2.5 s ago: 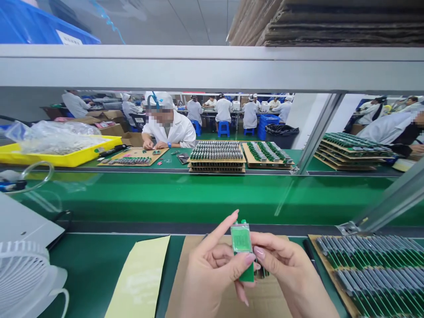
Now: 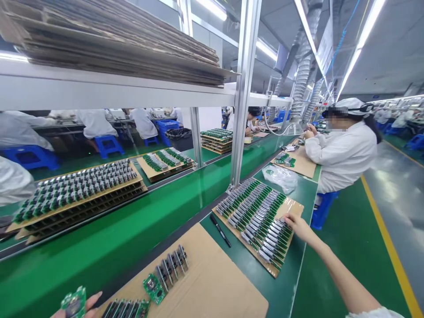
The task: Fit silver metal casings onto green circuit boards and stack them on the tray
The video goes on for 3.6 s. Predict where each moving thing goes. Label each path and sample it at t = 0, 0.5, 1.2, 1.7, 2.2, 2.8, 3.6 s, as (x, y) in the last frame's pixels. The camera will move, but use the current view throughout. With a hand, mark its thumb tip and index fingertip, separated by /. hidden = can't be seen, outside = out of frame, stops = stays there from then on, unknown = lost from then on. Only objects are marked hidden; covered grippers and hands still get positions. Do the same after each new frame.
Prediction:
green circuit board with silver-framed display: hidden hidden (111, 296) (108, 311) outside outside (109, 299)
silver coin cell battery: hidden hidden (235, 206) (111, 290) hidden hidden (106, 301)
right hand: (279, 218)/(279, 218) (278, 217)/(278, 216) (238, 209)/(237, 209) (124, 297)/(106, 303) (120, 299)/(95, 315) (94, 311)/outside (111, 297)/(106, 304)

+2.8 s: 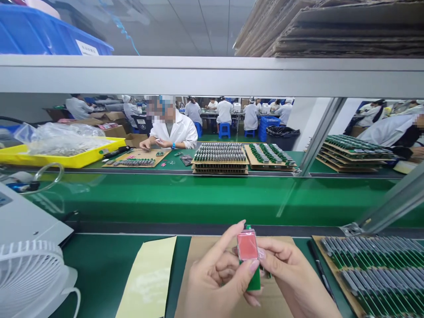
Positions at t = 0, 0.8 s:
green circuit board with silver-framed display: (249, 257) (249, 242)
left hand: (260, 257)/(241, 223) (252, 248)/(245, 216)
right hand: (258, 250)/(239, 247) (258, 245)/(248, 244)

